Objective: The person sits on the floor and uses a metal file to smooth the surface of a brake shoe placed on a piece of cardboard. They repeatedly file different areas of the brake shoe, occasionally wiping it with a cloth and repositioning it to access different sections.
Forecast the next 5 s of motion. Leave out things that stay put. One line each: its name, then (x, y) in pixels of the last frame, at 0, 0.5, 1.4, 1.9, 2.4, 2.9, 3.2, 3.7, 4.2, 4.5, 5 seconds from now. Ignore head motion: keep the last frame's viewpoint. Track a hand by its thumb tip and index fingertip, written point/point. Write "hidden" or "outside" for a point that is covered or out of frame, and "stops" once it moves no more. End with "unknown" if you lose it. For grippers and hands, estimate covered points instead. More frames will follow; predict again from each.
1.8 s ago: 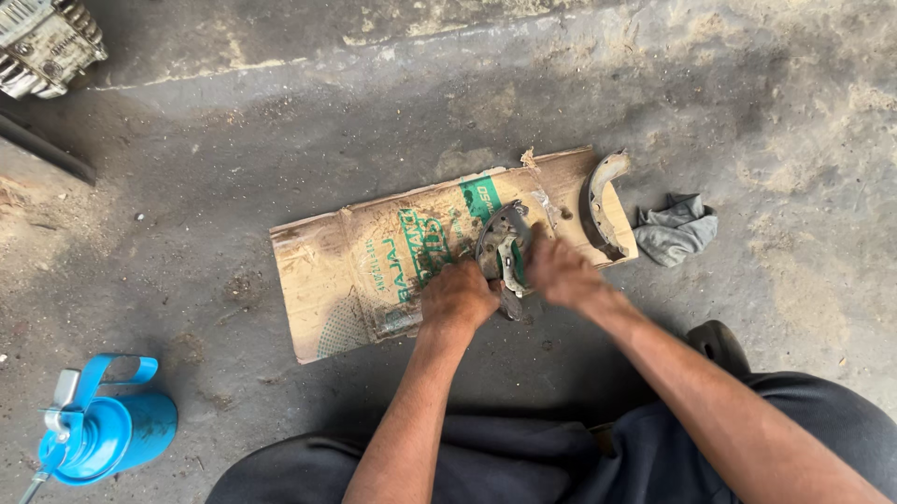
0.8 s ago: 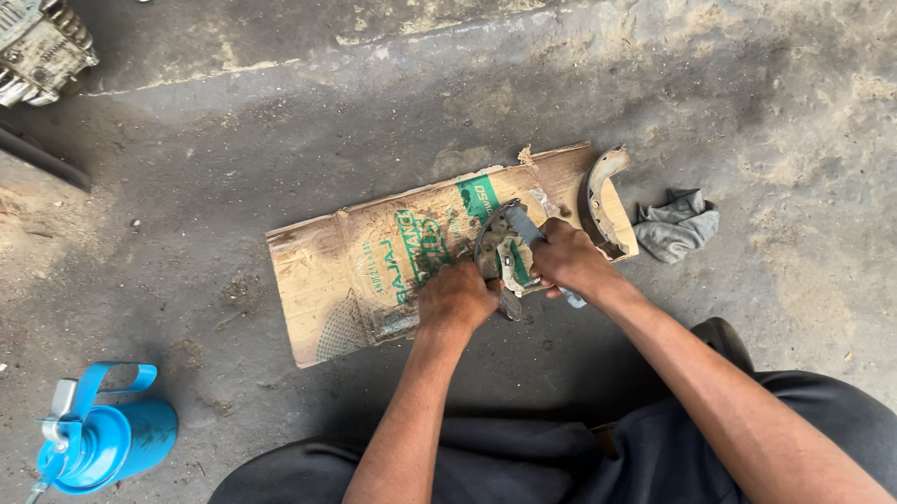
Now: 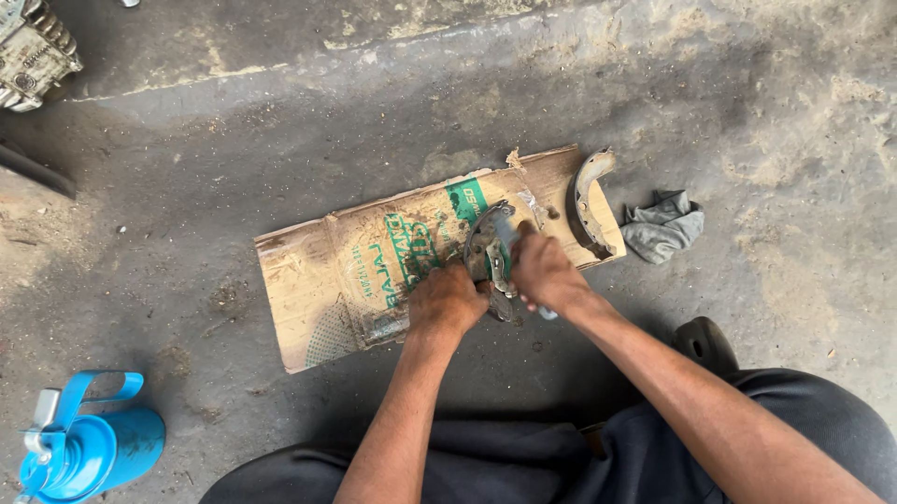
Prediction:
flat metal file: (519, 258) (516, 224) (516, 227) (516, 228) (520, 228) (541, 227) (534, 226) (530, 223) (525, 213) (524, 222) (523, 223)
left hand: (491, 292)/(466, 294) (481, 281)/(459, 255) (463, 279)/(463, 256) (479, 287)/(454, 228) (464, 281)/(447, 234) (458, 274)/(444, 243) (465, 276)/(447, 250) stops
right hand: (519, 256)/(518, 256) (531, 239)/(526, 222) (534, 222)/(537, 196) (534, 241)/(543, 216) (525, 240)/(523, 233) (549, 240)/(544, 224) (545, 241)/(539, 225) (557, 228)/(538, 221) (551, 222)/(536, 219) (553, 232)/(536, 225) (560, 242)/(567, 233)

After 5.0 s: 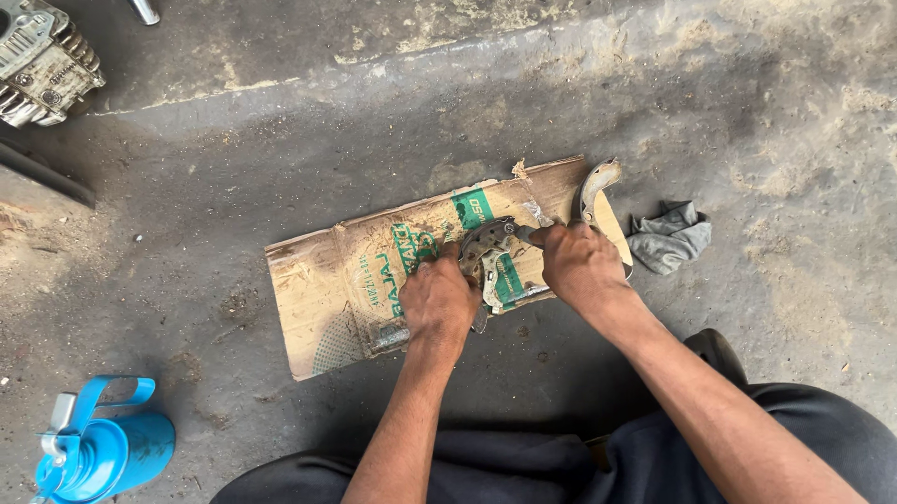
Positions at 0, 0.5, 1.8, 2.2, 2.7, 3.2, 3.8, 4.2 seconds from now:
right hand: (564, 253)/(571, 243) (554, 257)/(563, 242) (560, 254)/(558, 242) (559, 247)/(545, 239) (556, 251)/(562, 245) (562, 247)/(564, 247) (552, 248)/(542, 230) (555, 257)/(554, 240)

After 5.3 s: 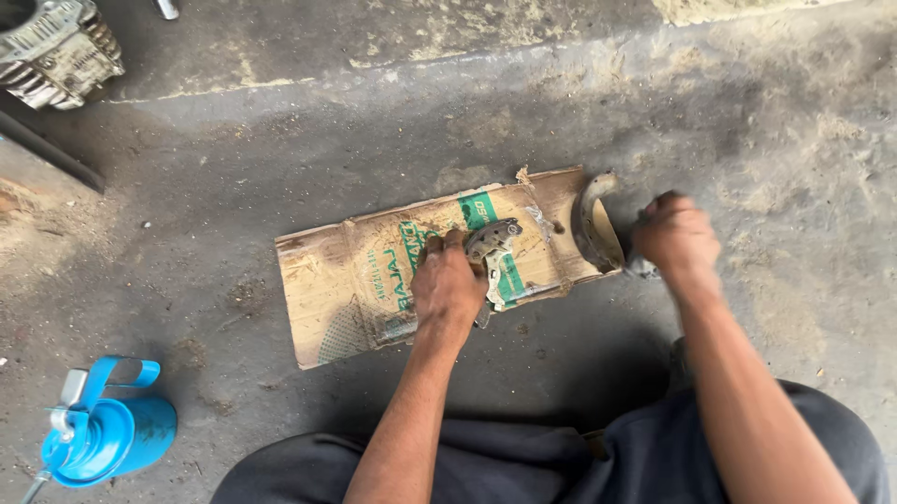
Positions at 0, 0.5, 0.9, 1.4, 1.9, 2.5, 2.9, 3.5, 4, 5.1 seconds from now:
curved brake shoe with silver lever: (482, 244) (468, 251) (468, 251) (468, 251) (481, 249) (477, 255) (482, 251) (480, 240) (479, 211) (473, 251)
flat metal file: hidden hidden (536, 258) (554, 253) (500, 260) (498, 263) (508, 254) (519, 241) (523, 280) (541, 248)
grey cloth rag: (648, 238) (480, 264) (509, 235) (354, 192) (339, 251) stops
left hand: (478, 275)/(456, 238) (452, 234)/(468, 226) (492, 220)/(480, 230) (347, 183)/(313, 185) (486, 321)/(448, 245) (487, 341)/(453, 244) (484, 341)/(454, 247) (469, 306)/(431, 258) (467, 271)/(449, 208) (461, 271)/(454, 265)
right hand: (639, 220)/(650, 214) (553, 234)/(548, 225) (518, 262)/(512, 247) (567, 265)/(562, 240) (523, 283)/(542, 267) (519, 292)/(522, 283) (513, 278)/(526, 274) (536, 266)/(528, 263) (502, 263)/(489, 250) (522, 245)/(518, 220)

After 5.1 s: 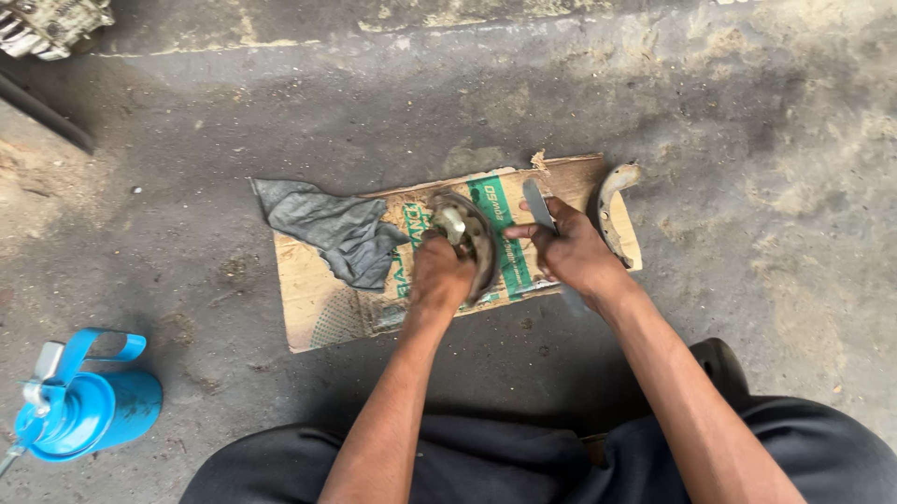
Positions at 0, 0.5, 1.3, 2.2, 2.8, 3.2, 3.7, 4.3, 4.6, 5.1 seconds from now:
curved brake shoe with silver lever: (478, 238) (514, 205) (492, 207) (500, 211) stops
flat metal file: (551, 238) (562, 211) (542, 234) (534, 221) (513, 243) (497, 246) (550, 227) (543, 238) (559, 228) (551, 229)
left hand: (463, 257)/(456, 249) (451, 277)/(413, 255) (492, 285)/(450, 233) (478, 263)/(430, 243) (505, 276)/(448, 242) (504, 277)/(442, 236) stops
right hand: (531, 233)/(529, 206) (552, 227)/(571, 202) (543, 249)/(541, 224) (535, 240)/(541, 254) (529, 254)/(550, 256) (520, 270)/(517, 268) (546, 263)/(550, 269) (565, 244)/(570, 254) (559, 287)/(571, 249) (550, 243)/(587, 250)

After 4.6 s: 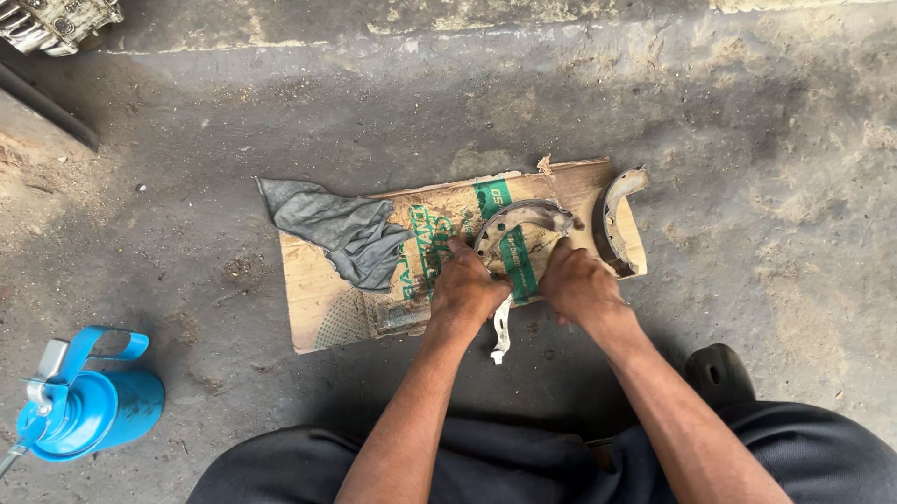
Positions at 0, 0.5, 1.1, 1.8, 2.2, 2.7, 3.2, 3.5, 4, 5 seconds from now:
right hand: (564, 291)/(576, 253) (556, 247)/(593, 254) (560, 245)/(566, 242) (560, 243)/(565, 232) (560, 244)/(566, 230) (559, 231)/(570, 222) (563, 240)/(566, 228) (563, 236)/(576, 220) (562, 242)/(573, 229) (563, 241)/(578, 235)

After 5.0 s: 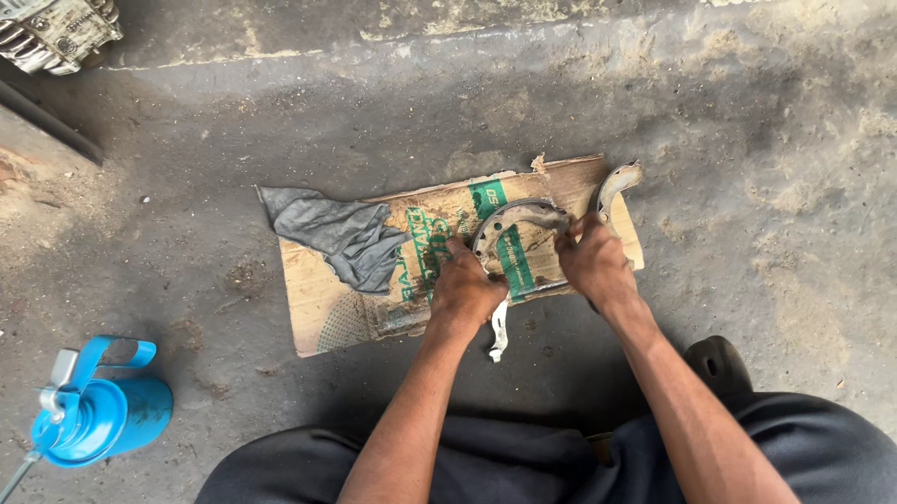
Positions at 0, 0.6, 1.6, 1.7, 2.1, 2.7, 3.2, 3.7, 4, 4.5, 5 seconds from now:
flat metal file: (572, 234) (566, 232) (564, 228) (565, 235) (566, 228) (560, 234) (564, 226) (569, 229) (569, 229) (565, 228) (549, 219)
left hand: (505, 284)/(441, 237) (505, 285)/(442, 242) (508, 283)/(446, 246) (507, 283)/(453, 245) (508, 278)/(450, 242) (507, 283)/(443, 240) (508, 282)/(444, 240) (502, 276)/(436, 243) (505, 274)/(433, 241) (501, 275)/(434, 244) (501, 265)/(440, 247)
right hand: (560, 238)/(576, 232) (555, 234)/(571, 225) (552, 235)/(568, 222) (553, 236)/(569, 226) (555, 228)/(567, 218) (551, 236)/(565, 221) (544, 224)/(558, 220) (552, 227)/(568, 226) (552, 226)/(567, 220) (546, 226)/(557, 219) (540, 242)/(555, 219)

